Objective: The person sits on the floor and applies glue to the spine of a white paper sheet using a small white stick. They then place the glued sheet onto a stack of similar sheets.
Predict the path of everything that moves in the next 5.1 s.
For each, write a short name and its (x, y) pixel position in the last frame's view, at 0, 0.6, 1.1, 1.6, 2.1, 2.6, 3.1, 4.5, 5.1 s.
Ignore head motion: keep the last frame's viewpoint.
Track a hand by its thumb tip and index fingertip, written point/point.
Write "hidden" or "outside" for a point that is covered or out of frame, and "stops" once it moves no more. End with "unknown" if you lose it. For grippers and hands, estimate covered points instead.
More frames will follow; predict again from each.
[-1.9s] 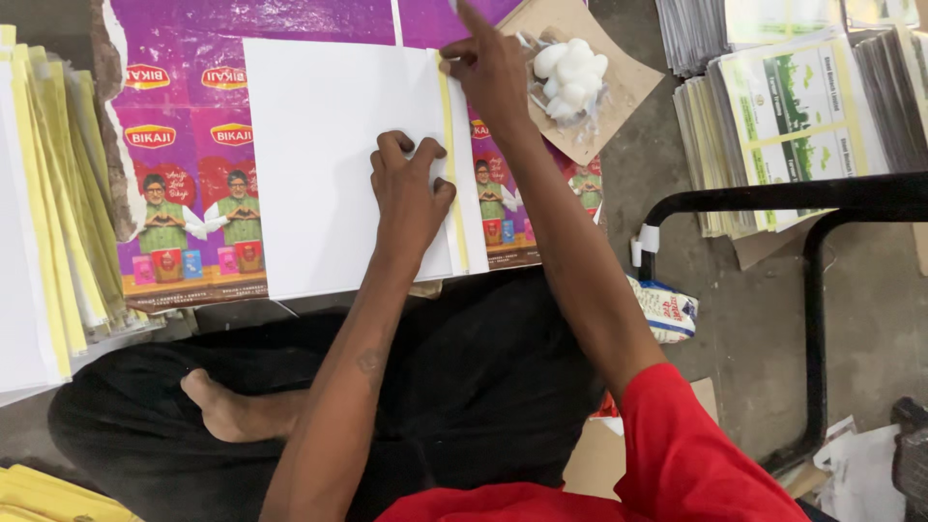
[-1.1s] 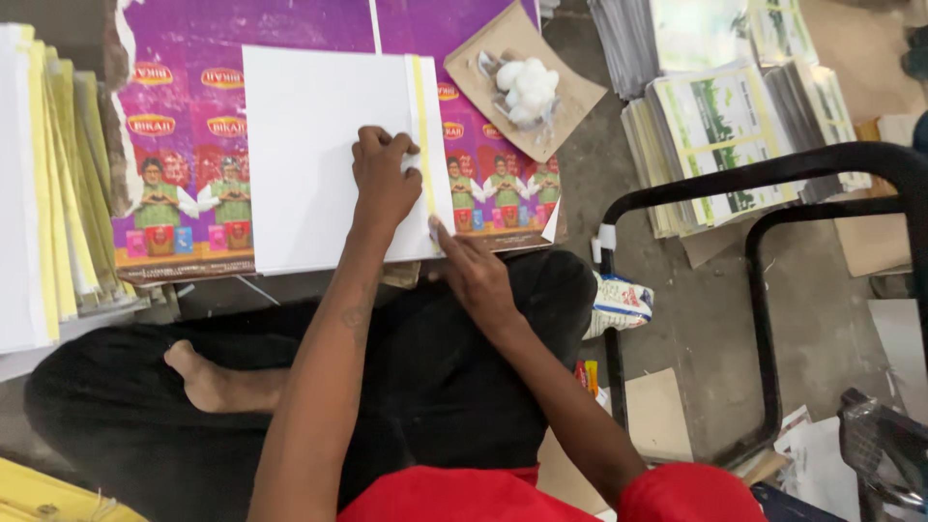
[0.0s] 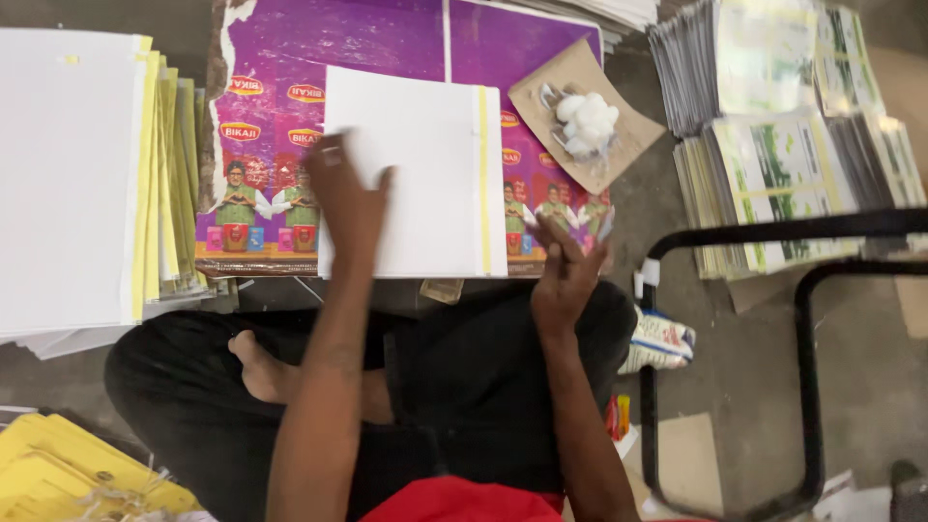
white paper sheet with yellow edge: (406, 174) (388, 194) (338, 181) (236, 186) (98, 192) stops
plain white paper sheet: hidden hidden (535, 229) (535, 229) (556, 209) (494, 196) outside hidden hidden
left hand: (396, 175)/(354, 137) (320, 207)/(295, 199) (260, 199)/(235, 178) unknown
right hand: (554, 238)/(606, 210) (547, 257)/(583, 227) (498, 259)/(528, 218) (503, 258)/(536, 220) (484, 267)/(511, 226) (504, 261)/(538, 222) (533, 252)/(577, 224) (601, 164)/(595, 146) (492, 234)/(551, 198)

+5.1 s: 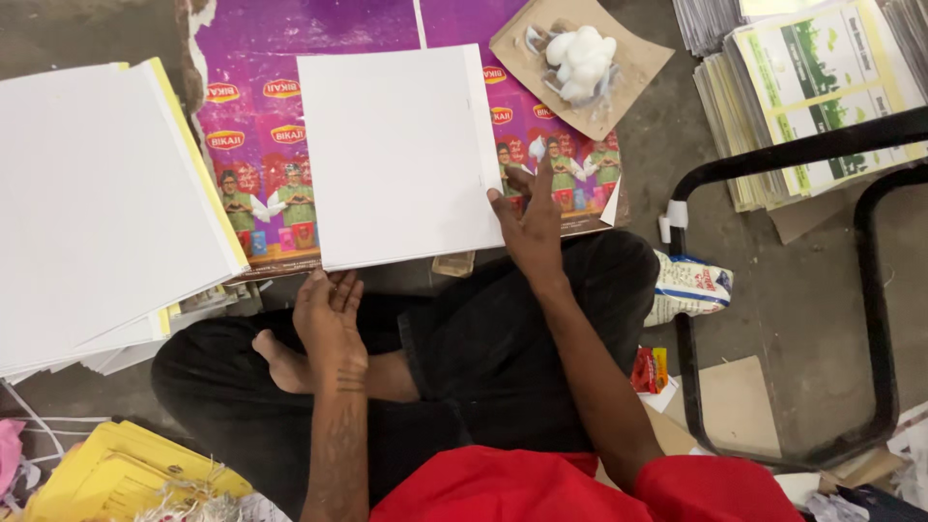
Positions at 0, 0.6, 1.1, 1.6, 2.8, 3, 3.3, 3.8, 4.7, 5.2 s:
white paper sheet with yellow edge: (400, 155) (397, 160) (371, 169) (372, 170) (363, 166) stops
stack of white paper sheets: (403, 157) (400, 161) (373, 170) (375, 171) (363, 166) stops
left hand: (318, 276)/(326, 261) (330, 263)/(333, 259) (304, 274)/(291, 274) (387, 223)/(378, 196) (416, 157)/(413, 133) (415, 159)/(412, 135) (415, 160)/(412, 135) (408, 162)/(405, 142) (401, 165)/(402, 143) (395, 168)/(402, 142)
right hand: (493, 193)/(549, 147) (476, 207)/(545, 150) (453, 220)/(513, 157) (451, 217)/(509, 156) (456, 68)/(450, 44) (455, 70)/(448, 53) (460, 120)/(449, 103) (485, 255)/(459, 233) (469, 146)/(505, 95) (462, 148)/(486, 98)

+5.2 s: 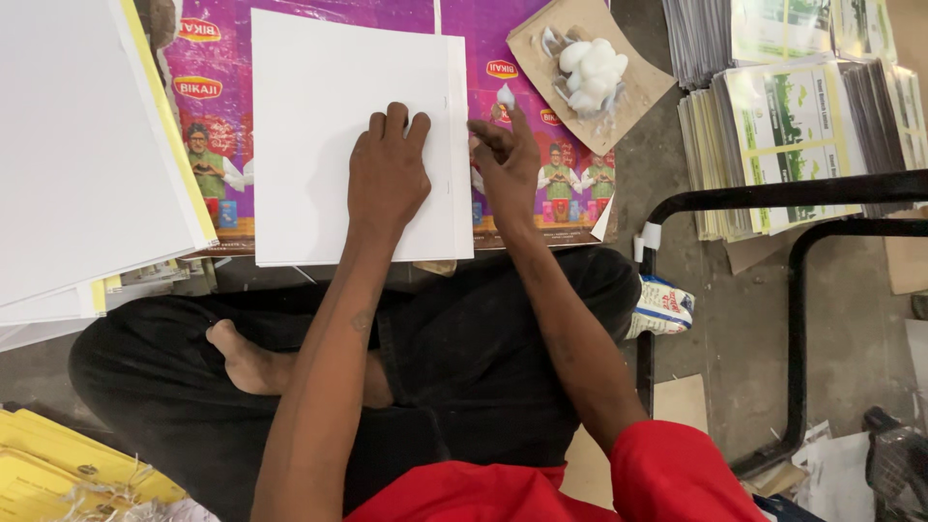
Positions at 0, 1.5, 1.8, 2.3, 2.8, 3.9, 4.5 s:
left hand: (405, 152)/(418, 125) (450, 164)/(424, 123) (459, 167)/(417, 123) (447, 167)/(425, 110) (446, 169)/(442, 129) (423, 161)/(439, 135) (419, 157)/(428, 127)
right hand: (476, 142)/(507, 96) (466, 162)/(517, 108) (481, 173)/(511, 113) (450, 142)/(518, 81) (446, 38)/outside (462, 207)/(483, 148) (492, 45)/outside

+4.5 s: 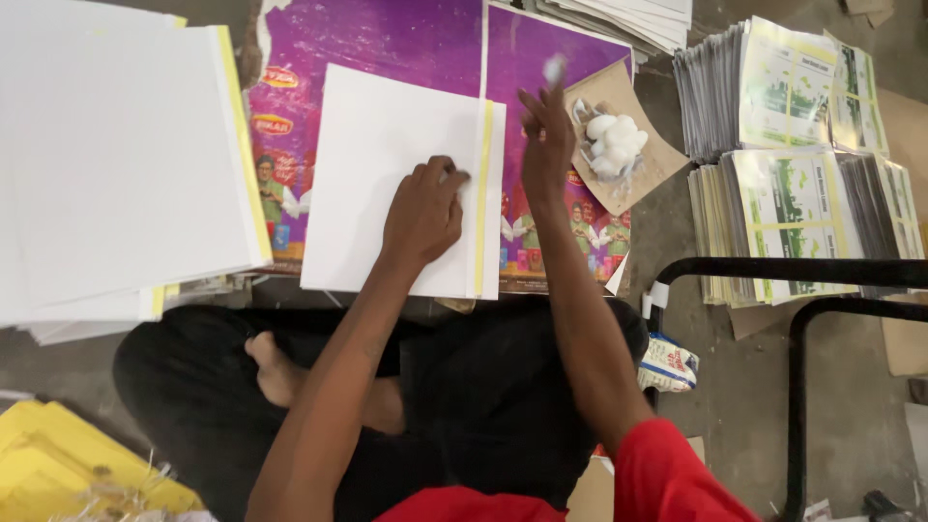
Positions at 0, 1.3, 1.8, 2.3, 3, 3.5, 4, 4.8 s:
white paper sheet with yellow edge: (399, 186) (118, 189) (171, 187) stops
left hand: (453, 205)/(464, 180) (58, 228)/(36, 204) (420, 185)/(430, 164) (469, 198)/(480, 179) (457, 200)/(474, 184) (477, 196)/(474, 189) (512, 204)/(471, 191) (493, 204)/(477, 185)
right hand: (526, 114)/(553, 74) (555, 287)/(553, 261) (553, 169)/(547, 146) (518, 125)/(513, 106) (519, 282)/(498, 257) (523, 251)/(544, 208) (509, 237)/(553, 196) (502, 235)/(566, 190)

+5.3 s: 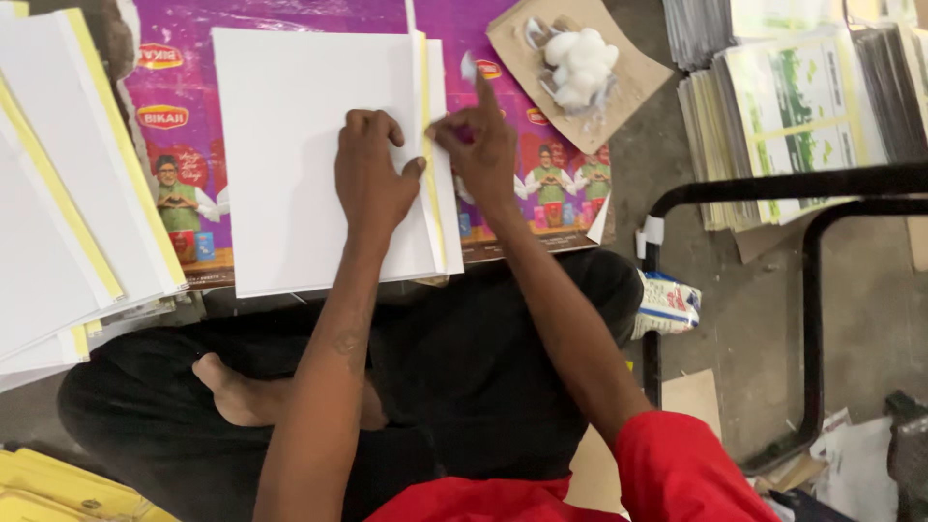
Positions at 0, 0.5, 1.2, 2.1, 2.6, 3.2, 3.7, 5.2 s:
white paper sheet with yellow edge: (331, 160) (326, 163) (319, 168) (333, 165) (346, 182) outside (24, 220) (24, 220)
left hand: (422, 165)/(395, 145) (413, 164)/(402, 132) (397, 160)/(400, 137) (370, 152)/(367, 116) (281, 195)/(227, 182) outside (318, 180)/(319, 153) (467, 188)/(401, 148)
right hand: (432, 128)/(480, 61) (419, 87)/(431, 15) (425, 266)/(428, 214) (479, 116)/(505, 67) (508, 252)/(555, 213) (505, 241)/(552, 201) (490, 133)/(487, 82) (488, 276)/(480, 244)

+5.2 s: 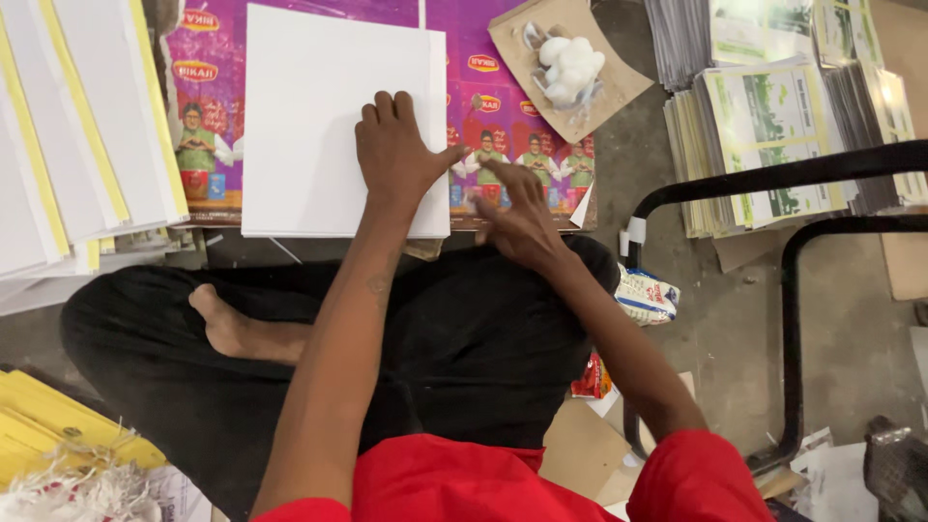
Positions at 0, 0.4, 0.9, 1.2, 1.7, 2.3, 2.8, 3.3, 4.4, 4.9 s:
white paper sheet with yellow edge: (345, 126) (359, 125) (351, 113) (342, 110) (339, 111) (340, 125) (346, 138) (85, 154) (101, 137) (101, 137)
left hand: (461, 153)/(402, 110) (446, 143)/(411, 117) (433, 146)/(410, 111) (424, 146)/(406, 110) (421, 145)/(407, 115) (411, 145)/(406, 124) (293, 168)/(224, 142) outside (397, 131)/(409, 94) (396, 126)/(403, 100)
right hand: (475, 235)/(468, 199) (500, 191)/(517, 141) (455, 140)/(491, 65) (424, 97)/(468, 19) (428, 80)/outside (427, 243)/(477, 164) (459, 240)/(507, 197) (485, 238)/(516, 194) (452, 97)/(439, 53) (454, 269)/(436, 206)

